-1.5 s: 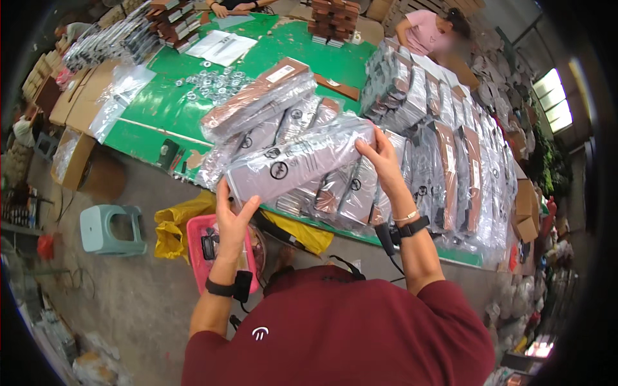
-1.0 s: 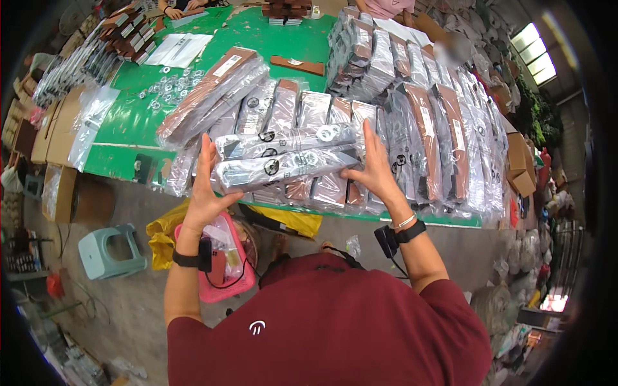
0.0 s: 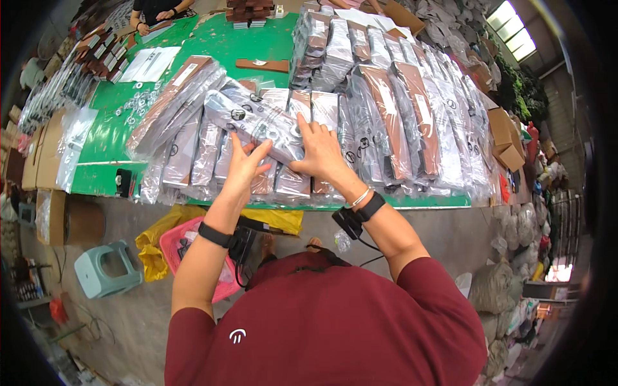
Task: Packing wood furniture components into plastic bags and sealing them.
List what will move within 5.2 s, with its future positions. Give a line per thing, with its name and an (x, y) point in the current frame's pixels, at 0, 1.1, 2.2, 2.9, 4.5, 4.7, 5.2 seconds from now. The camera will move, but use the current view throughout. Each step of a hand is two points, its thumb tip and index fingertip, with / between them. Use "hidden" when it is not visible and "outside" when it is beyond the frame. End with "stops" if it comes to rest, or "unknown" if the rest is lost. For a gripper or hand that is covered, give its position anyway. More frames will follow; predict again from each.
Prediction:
bundle of bagged wooden legs: (256, 121) (322, 135) (393, 112) (380, 85) (401, 110) stops
wooden leg in clear printed bag: hidden hidden hidden hidden (475, 228) (467, 250) (457, 238)
left hand: (269, 142)/(232, 137) (315, 127)/(323, 127) (402, 99)/(364, 89) (354, 79)/(353, 86) (470, 233)/(483, 237) (464, 244)/(475, 246) (459, 254)/(459, 239)
right hand: (294, 170)/(301, 117) (410, 190)/(416, 173) (469, 162)/(468, 158) (365, 111)/(401, 79) (479, 264)/(476, 235) (490, 282)/(476, 250) (432, 263)/(430, 242)

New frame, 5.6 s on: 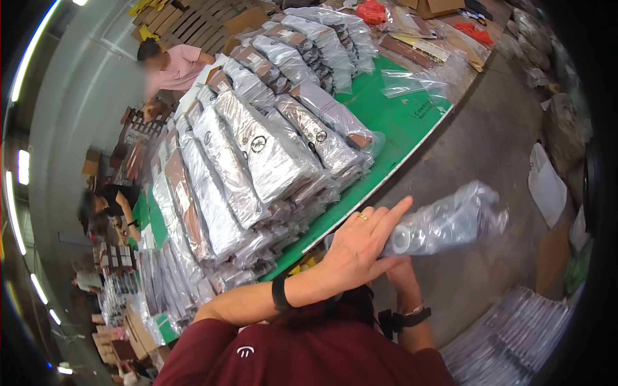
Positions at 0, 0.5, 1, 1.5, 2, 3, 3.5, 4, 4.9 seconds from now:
wooden leg in clear printed bag: (430, 227) (433, 260) (376, 169) (301, 124) hidden hidden hidden hidden (289, 127)
bagged brown wooden legs with white label: (150, 282) (150, 282) (150, 282) (150, 282) (150, 282) (161, 273) (136, 268) (143, 224) (329, 81)
left hand: (401, 255)/(401, 197) (394, 270)/(422, 230) (339, 254)/(362, 236) (173, 250)/(190, 239) (163, 286)/(147, 285) (171, 294)/(153, 278) (168, 302)/(137, 293) (206, 266)/(132, 213) (139, 243)/(133, 238)
right hand: (376, 251)/(381, 229) (432, 250)/(412, 231) (387, 207)/(391, 167) (312, 139)/(317, 122) (272, 200)/(253, 178) (175, 301)/(183, 283) (153, 302)/(162, 265) (233, 242)/(218, 203) (351, 83)/(338, 80)

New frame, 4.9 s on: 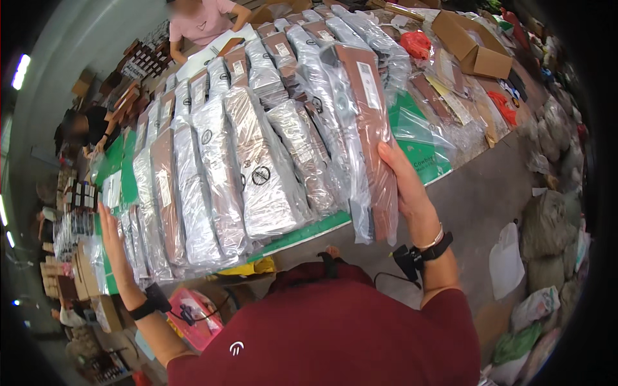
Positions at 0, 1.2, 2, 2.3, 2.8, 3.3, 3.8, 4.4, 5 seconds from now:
bagged brown wooden legs with white label: (365, 140) (285, 142) (285, 142) (285, 142) (285, 142) (285, 142) (285, 142) (285, 142) hidden
empty clear plastic bag: (423, 130) (423, 130) (423, 130) (423, 130) (423, 130) (423, 130) (420, 130) (388, 42) (105, 113)
left hand: (112, 215)/(106, 204) (143, 215)/(136, 204) unknown
right hand: (382, 143)/(368, 125) (324, 128)/(327, 114) (282, 296)/(279, 290) (251, 328)/(249, 321) (275, 309)/(275, 303) (412, 222)/(420, 205) (436, 150)/(438, 139) (434, 43)/(411, 47) (75, 122)/(85, 124)

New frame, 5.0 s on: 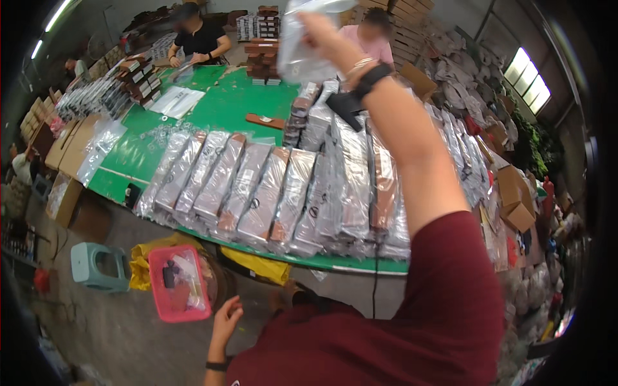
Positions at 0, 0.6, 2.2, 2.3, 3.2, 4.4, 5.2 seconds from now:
empty clear plastic bag: (309, 41) (342, 55) hidden hidden hidden hidden hidden
wooden leg in clear printed bag: (162, 174) (162, 174) (162, 174) (162, 174) (162, 174) (186, 206) (397, 303)
left hand: (242, 311)/(237, 297) (230, 349)/(223, 342) unknown
right hand: (297, 14)/(296, 26) (325, 45)/(325, 49) (173, 317)/(172, 312) (172, 314)/(172, 308) (185, 191)/(192, 197) (181, 304)/(192, 292) (430, 309)/(445, 301)

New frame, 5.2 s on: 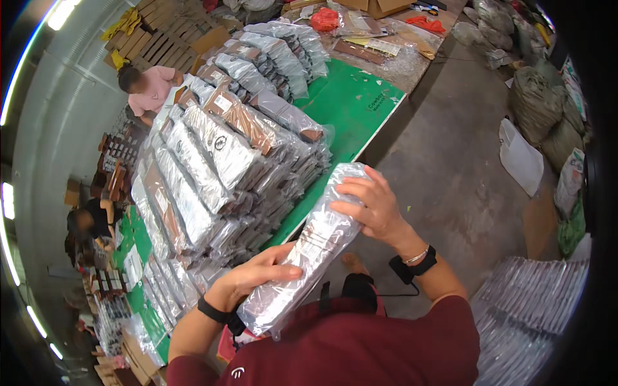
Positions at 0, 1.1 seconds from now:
wooden leg in clear printed bag: (309, 246) (332, 98)
left hand: (301, 271)/(314, 251) (148, 263)/(146, 259)
right hand: (349, 214)/(334, 204) (348, 111)/(350, 108)

